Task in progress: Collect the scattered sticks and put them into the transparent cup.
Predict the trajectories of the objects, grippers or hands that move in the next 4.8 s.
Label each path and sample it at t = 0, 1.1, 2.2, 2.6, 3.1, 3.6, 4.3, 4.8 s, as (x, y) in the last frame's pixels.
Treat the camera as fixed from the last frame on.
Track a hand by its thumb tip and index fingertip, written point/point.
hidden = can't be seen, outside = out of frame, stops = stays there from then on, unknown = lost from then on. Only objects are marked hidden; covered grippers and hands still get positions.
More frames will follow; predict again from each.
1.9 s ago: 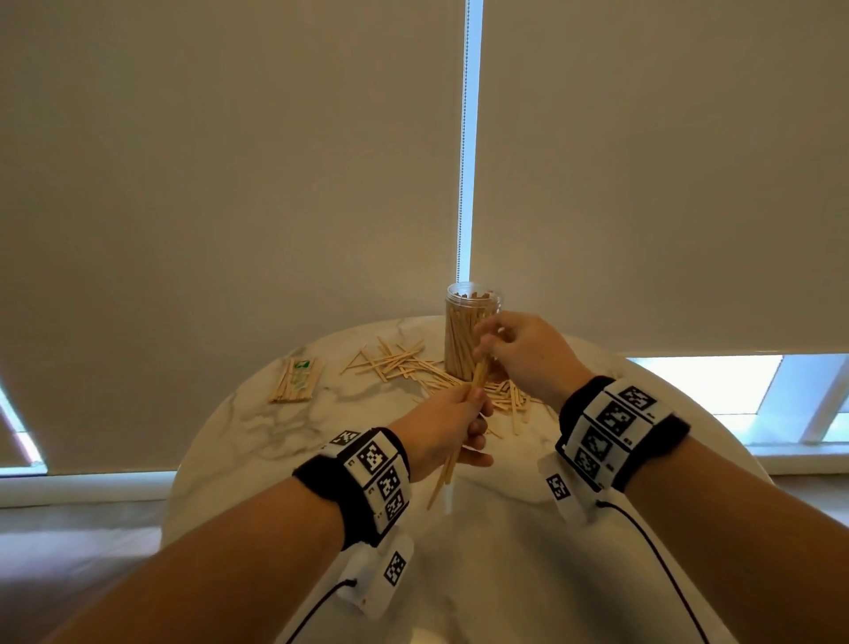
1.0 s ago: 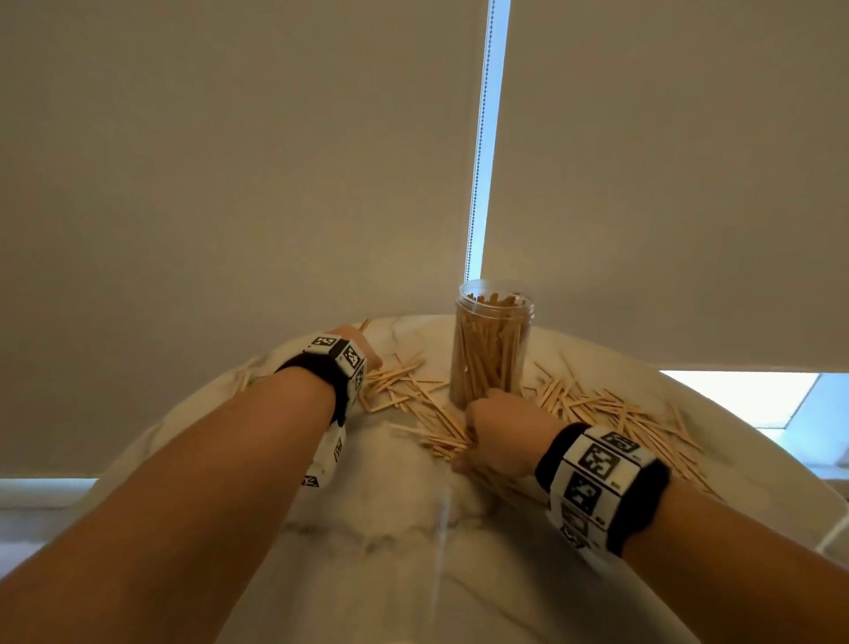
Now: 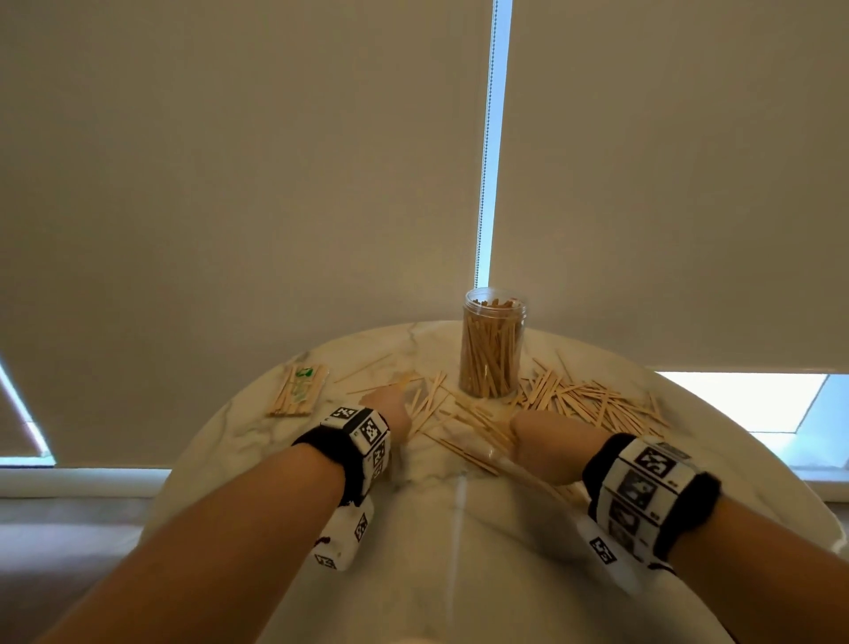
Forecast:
bundle of wooden sticks: hidden (429, 386) (485, 386) (481, 385) (412, 365) (422, 362) (459, 363) (475, 413)
left hand: (402, 410)/(395, 411) (424, 349)/(443, 368) (520, 382)/(515, 399) (512, 377)/(509, 402) (404, 310)/(411, 327) (424, 324)/(436, 341) (473, 322)/(457, 323) (474, 349)/(484, 377)
right hand: (518, 448)/(521, 462) (472, 426)/(458, 421) (493, 276)/(479, 257) (490, 290)/(471, 294) (430, 475)/(446, 429) (431, 443)/(432, 434) (464, 397)/(461, 405) (468, 435)/(482, 449)

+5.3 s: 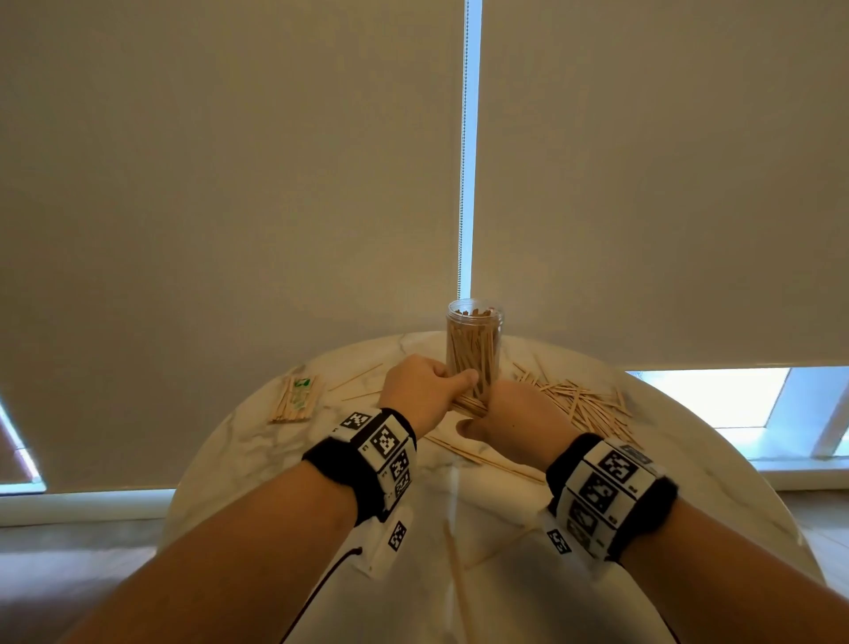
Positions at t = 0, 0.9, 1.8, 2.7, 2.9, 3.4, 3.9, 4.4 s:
bundle of wooden sticks: (468, 402) (449, 394) (487, 288) (482, 327) (481, 328) hidden hidden hidden
left hand: (478, 369)/(457, 400) (421, 332)/(450, 366) (495, 327)/(440, 292) (483, 346)/(451, 305) (483, 347)/(450, 305) (443, 358)/(410, 341) (438, 397)/(397, 397) (410, 411)/(407, 398)
right hand: (456, 422)/(475, 421) (440, 411)/(463, 410) (480, 283)/(514, 282) (477, 311)/(482, 311) (472, 308)/(474, 309) (457, 324)/(473, 332) (460, 457)/(467, 447) (510, 464)/(527, 461)

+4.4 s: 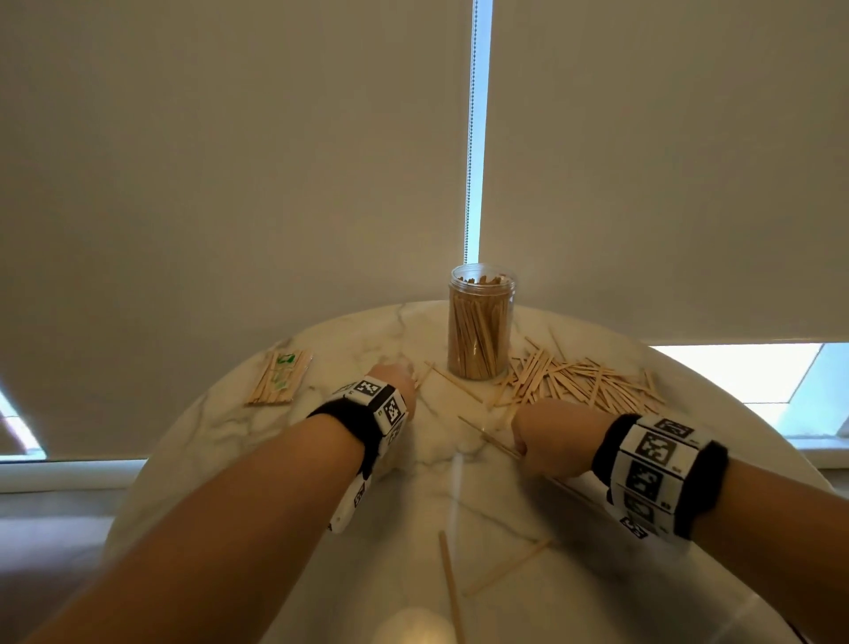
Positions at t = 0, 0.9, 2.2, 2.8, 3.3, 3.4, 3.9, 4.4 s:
small bundle of wooden sticks: (415, 382) (431, 370) (400, 427) (421, 387) (417, 405) (415, 404) (441, 433) (426, 460)
left hand: (404, 395)/(402, 379) (428, 357)/(446, 384) (407, 473)/(388, 464) (435, 423)/(406, 403) (424, 418)/(429, 433) (417, 411)/(428, 424) (457, 385)/(464, 441) (449, 494)/(418, 513)
right hand: (520, 463)/(541, 462) (441, 399)/(438, 403) (466, 452)/(483, 459) (532, 475)/(540, 462) (541, 493)/(549, 482) (535, 485)/(551, 485) (448, 499)/(461, 502) outside

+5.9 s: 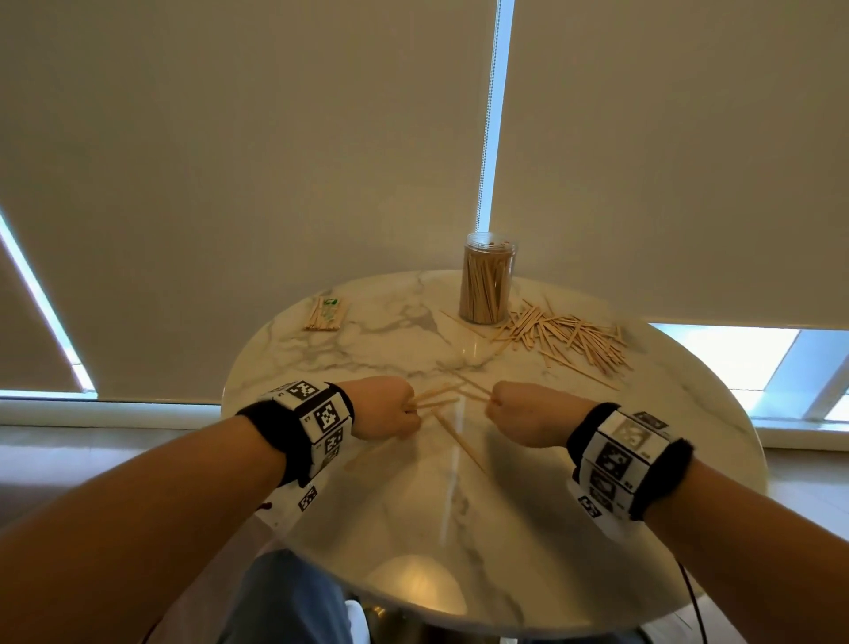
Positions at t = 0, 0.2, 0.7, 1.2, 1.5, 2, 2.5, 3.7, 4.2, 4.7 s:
small bundle of wooden sticks: (427, 397) (390, 369) (430, 345) (422, 284) (431, 267) (470, 266) (477, 274) (468, 287) (510, 220) (495, 251)
left hand: (413, 419)/(399, 428) (400, 366)/(404, 381) (457, 294)/(459, 331) (418, 253)/(432, 270) (428, 253)/(447, 262) (409, 225)/(428, 237) (474, 250)/(483, 267) (455, 261)/(465, 287) (508, 257)/(455, 224) (513, 264)/(474, 228)
right hand: (486, 409)/(499, 416) (463, 450)/(497, 451) (492, 336)/(493, 358) (442, 316)/(441, 322) (449, 283)/(449, 302) (493, 268)/(495, 294) (488, 266)/(491, 292) (476, 272)/(474, 287) (522, 207)/(521, 215) (495, 235)/(504, 235)

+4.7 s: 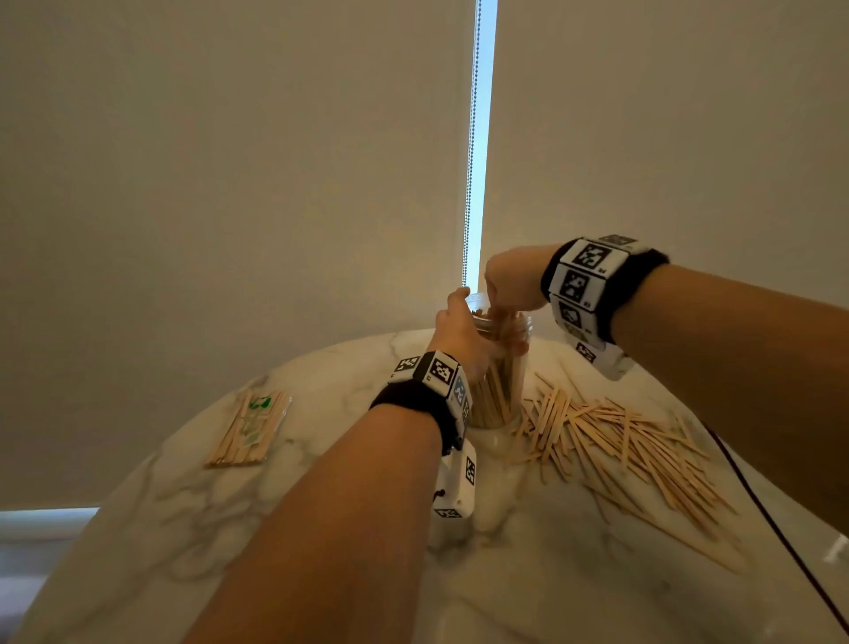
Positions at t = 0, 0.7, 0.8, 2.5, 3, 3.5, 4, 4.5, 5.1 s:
thick bundle of wooden sticks: hidden hidden hidden hidden hidden (528, 582) (510, 504) (390, 432) (311, 402)
pile of loose wooden sticks: (617, 445) (617, 445) (617, 445) (593, 524) outside hidden hidden hidden hidden
left hand: (529, 346)/(464, 288) (526, 348)/(462, 290) (528, 350)/(443, 289) (445, 477)/(434, 463) (393, 535)/(383, 538) (472, 517)/(453, 559) (561, 453)/(536, 482) (394, 393)/(426, 430) (288, 334)/(328, 369)
right hand: (497, 300)/(513, 303) (474, 304)/(492, 317) (472, 302)/(489, 318) (535, 476)/(548, 456) (537, 606)/(553, 592) (555, 614)/(563, 619) (507, 560)/(491, 556) (444, 592)/(461, 635) (481, 620)/(472, 614)

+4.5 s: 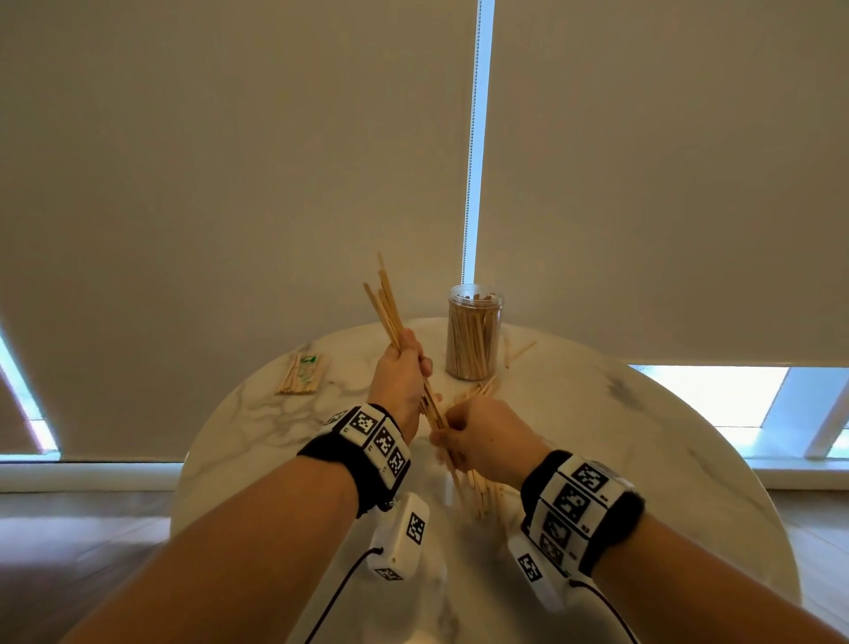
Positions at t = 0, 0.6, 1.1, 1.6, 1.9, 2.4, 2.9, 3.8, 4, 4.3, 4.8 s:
thick bundle of wooden sticks: (406, 348) (365, 327) (432, 363) (425, 363) (457, 385) (392, 355) (418, 343) (459, 386) (455, 380) (487, 292) (489, 296)
left hand: (408, 329)/(426, 351) (354, 291)/(373, 312) (444, 331)/(460, 366) (436, 342)/(444, 364) (488, 363)/(479, 385) (382, 298)/(393, 314) (436, 333)/(451, 342) (456, 344)/(432, 374) (449, 344)/(455, 369) (425, 313)/(433, 326) (506, 318)/(453, 280)
right hand: (432, 430)/(441, 450) (452, 446)/(448, 448) (445, 379)/(437, 389) (450, 326)/(453, 334) (435, 299)/(435, 331) (418, 432)/(440, 392) (430, 399)/(431, 418) (440, 395)/(469, 407) (462, 354)/(478, 400) (501, 269)/(525, 304) (482, 278)/(508, 267)

